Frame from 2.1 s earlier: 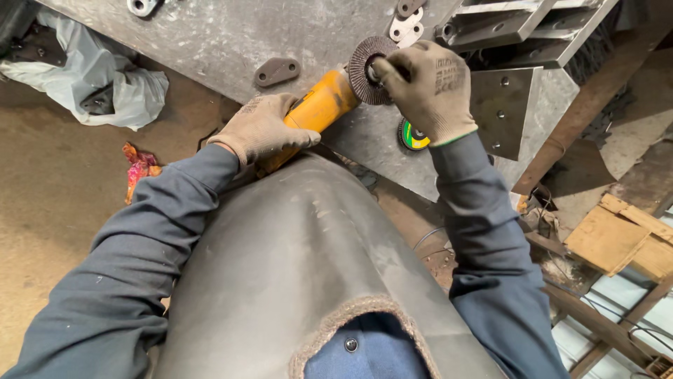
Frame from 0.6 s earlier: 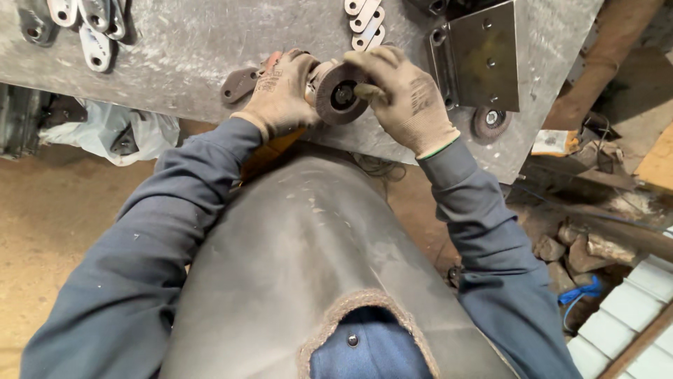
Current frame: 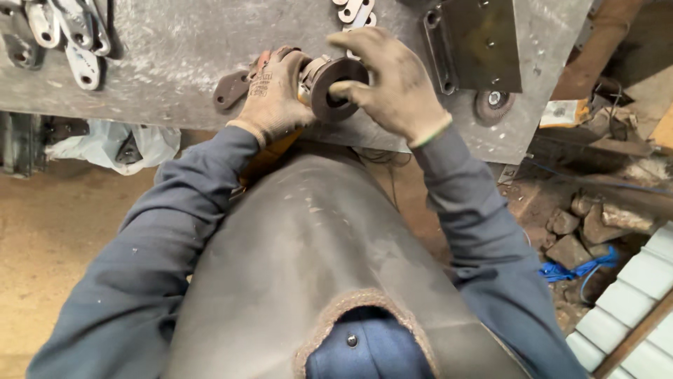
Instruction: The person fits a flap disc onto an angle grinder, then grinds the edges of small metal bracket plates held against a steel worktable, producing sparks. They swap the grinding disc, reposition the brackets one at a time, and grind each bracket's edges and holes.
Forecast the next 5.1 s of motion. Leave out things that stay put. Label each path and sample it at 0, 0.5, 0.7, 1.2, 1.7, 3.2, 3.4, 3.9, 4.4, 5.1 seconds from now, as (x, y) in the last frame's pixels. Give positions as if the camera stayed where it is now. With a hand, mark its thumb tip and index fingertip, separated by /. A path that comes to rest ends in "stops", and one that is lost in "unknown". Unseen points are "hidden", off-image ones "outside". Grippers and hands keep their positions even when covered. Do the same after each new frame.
yellow angle grinder: (286, 126) (283, 127) (285, 124) (283, 128) (286, 121) (432, 27) (416, 57) (388, 70) (398, 137) (397, 116)
yellow-backed flap disc: (340, 91) (341, 93) (341, 91) (335, 90) (328, 80) hidden hidden hidden hidden (374, 48)
small two-hole metal bracket plate: (232, 89) (232, 89) (232, 89) (232, 89) (232, 89) (232, 89) (232, 89) (232, 89) (244, 83) (232, 119)
left hand: (326, 112)/(309, 65) (322, 111)/(312, 68) (323, 110)/(313, 71) (314, 98)/(313, 64) (317, 102)/(312, 66) (376, 182)/(402, 114) (361, 174)/(392, 138) (307, 140)/(313, 130) (246, 100)/(256, 124) (229, 133)/(235, 139)
right hand: (336, 87)/(340, 40) (350, 90)/(344, 80) (345, 97)/(361, 57) (333, 92)/(339, 50) (298, 96)/(308, 52) (478, 1)/outside (429, 26)/(392, 5) (376, 37)/(376, 25) (390, 127)/(399, 103) (385, 108)/(398, 75)

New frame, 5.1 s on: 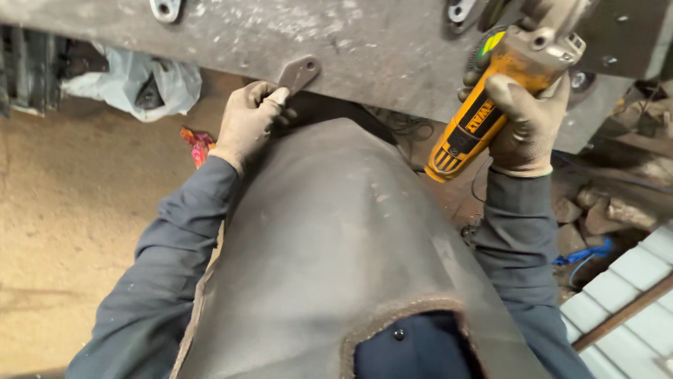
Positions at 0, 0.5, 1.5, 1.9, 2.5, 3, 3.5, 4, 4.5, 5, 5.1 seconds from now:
yellow angle grinder: (503, 93) (399, 107) (379, 117) (394, 110) (383, 107) (374, 106) (392, 90) (369, 86) (360, 87) (388, 89) (372, 101)
yellow-backed flap disc: (494, 11) (352, 58) (337, 75) (357, 64) (344, 65) (335, 64) (347, 49) (323, 49) (316, 51) (345, 48) (332, 61)
small two-hole metal bracket plate: (297, 77) (300, 76) (300, 83) (305, 79) (305, 79) (304, 77) (314, 74) (309, 76) (306, 78) (314, 75) (309, 79)
left hand: (284, 92)/(287, 100) (291, 92)/(290, 102) (298, 93)/(298, 109) stops
right hand: (495, 83)/(510, 45) (369, 123)/(405, 66) (358, 135)/(384, 76) (366, 127)/(400, 73) (361, 125)/(390, 69) (356, 121)/(383, 66) (363, 109)/(397, 53) (353, 104)/(375, 44) (344, 105)/(365, 45) (365, 107)/(396, 53) (356, 118)/(380, 61)

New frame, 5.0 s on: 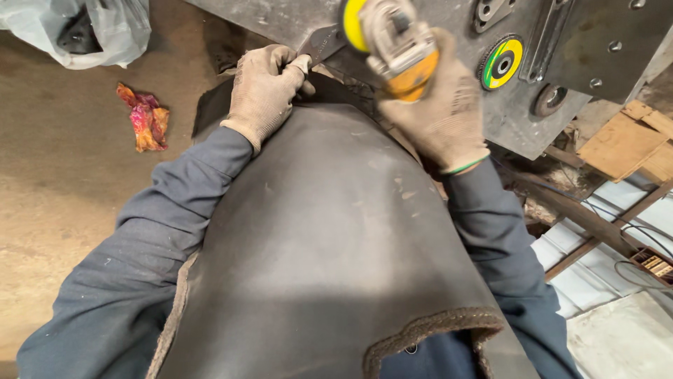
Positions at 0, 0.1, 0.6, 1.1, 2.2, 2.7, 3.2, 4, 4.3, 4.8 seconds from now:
yellow angle grinder: (408, 72) (390, 82) (390, 89) (397, 85) (494, 112) (486, 106) (483, 99) (407, 75) (391, 67) (384, 70)
yellow-backed flap disc: (370, 19) (353, 30) (356, 38) (364, 33) (484, 37) (475, 29) (466, 24) (362, 24) (348, 18) (345, 19)
small two-hole metal bracket plate: (322, 44) (314, 48) (310, 49) (312, 45) (301, 4) outside (304, 5) (293, 39) (295, 38) (296, 46)
left hand: (305, 59)/(305, 77) (304, 58)/(303, 77) (304, 60)/(302, 79) (302, 62)/(300, 81) (285, 10)/outside (292, 68)/(267, 83) (280, 21)/(279, 48) (278, 52)/(282, 69) (285, 51)/(283, 73) (288, 53)/(285, 74)
right hand: (380, 88)/(423, 35) (368, 98)/(406, 41) (365, 101)/(405, 49) (374, 103)/(414, 47) (475, 109)/(503, 77) (462, 105)/(495, 70) (456, 101)/(487, 62) (377, 102)/(416, 39) (358, 89)/(402, 25) (352, 88)/(393, 27)

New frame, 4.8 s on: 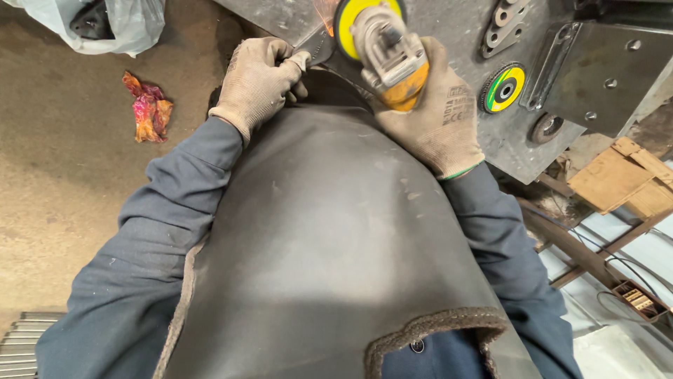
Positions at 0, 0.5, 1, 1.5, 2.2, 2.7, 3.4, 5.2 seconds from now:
yellow angle grinder: (401, 80) (393, 88) (391, 78) (386, 70) (418, 58) (420, 73) (516, 96) (541, 188)
yellow-backed flap disc: (368, 27) (360, 34) (356, 26) (348, 19) (377, 9) (386, 22) (505, 17) (599, 131)
small two-hole metal bracket plate: (314, 48) (313, 50) (315, 47) (315, 48) (320, 45) (323, 45) (336, 54) outside
left hand: (306, 55)/(300, 76) (306, 54)/(300, 76) (308, 54)/(301, 79) (311, 55)/(304, 79) (310, 54)/(306, 77) (310, 54)/(305, 77) (317, 66)/(318, 85) outside
right hand: (367, 94)/(413, 40) (371, 103)/(410, 48) (366, 94)/(406, 35) (364, 87)/(405, 24) (389, 79)/(433, 21) (389, 93)/(435, 32) (502, 95)/(524, 62) (544, 187)/(553, 166)

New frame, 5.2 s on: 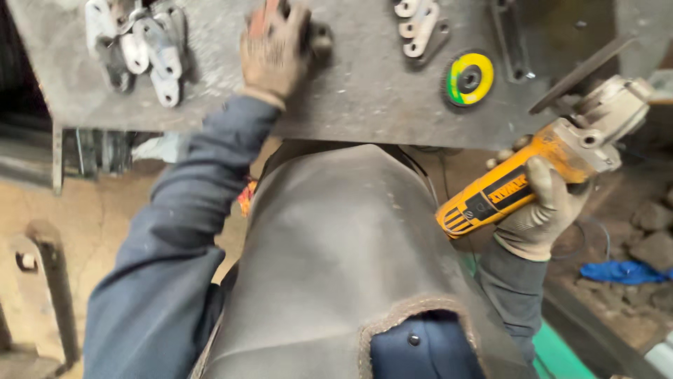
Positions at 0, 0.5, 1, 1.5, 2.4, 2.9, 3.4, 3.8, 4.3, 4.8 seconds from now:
yellow angle grinder: (542, 163) (499, 137) (413, 123) (384, 138) (387, 137) (379, 137) (382, 124) (371, 121) (398, 110) (391, 126)
yellow-backed flap disc: (582, 76) (489, 41) (356, 78) (339, 104) (343, 101) (335, 102) (335, 90) (327, 88) (353, 78) (349, 91)
small two-hole metal bracket plate: (319, 44) (299, 114) (307, 125) (316, 126) (317, 122) (315, 123) (325, 119) stops
left hand: (328, 25)/outside (287, 140)/(269, 154) (290, 134)/(301, 153) (308, 139)/(314, 157) (313, 134)/(316, 154) (314, 133)/(319, 151) stops
right hand: (537, 162)/(553, 133) (490, 137)/(504, 108) (383, 146)/(411, 84) (365, 160)/(384, 97) (367, 155)/(391, 95) (368, 156)/(383, 93) (360, 145)/(380, 83) (349, 142)/(370, 78) (378, 132)/(401, 72) (368, 145)/(391, 87)

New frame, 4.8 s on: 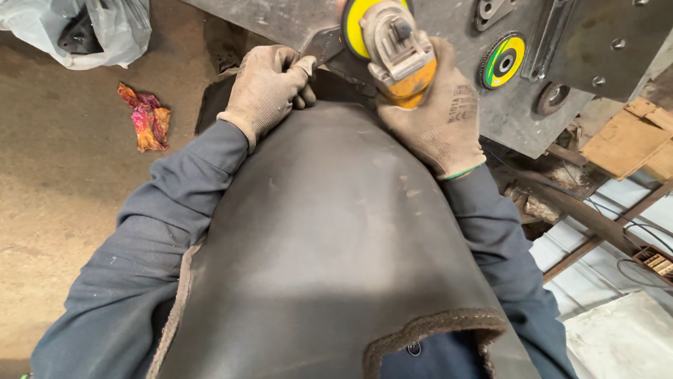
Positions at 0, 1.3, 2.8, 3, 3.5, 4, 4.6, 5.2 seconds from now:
yellow angle grinder: (406, 78) (400, 95) (392, 74) (397, 65) (496, 104) (491, 116) (482, 107) (439, 87)
yellow-backed flap disc: (375, 26) (367, 41) (358, 21) (359, 14) (488, 23) (491, 40) (469, 30) (396, 25)
small two-hole metal bracket plate: (324, 46) (316, 49) (317, 45) (320, 43) (327, 10) (319, 3) (288, 10) (285, 37)
left hand: (312, 60)/(309, 82) (309, 60)/(305, 84) (313, 56)/(311, 79) (310, 55)/(308, 78) (338, 70)/(345, 85) (299, 3)/outside (288, 47)/(268, 69) (273, 52)/(279, 66)
right hand: (376, 91)/(420, 37) (372, 107)/(416, 52) (369, 88)/(410, 28) (374, 82)/(415, 26) (477, 101)/(507, 69) (478, 110)/(506, 83) (465, 105)/(494, 71) (406, 104)/(443, 52)

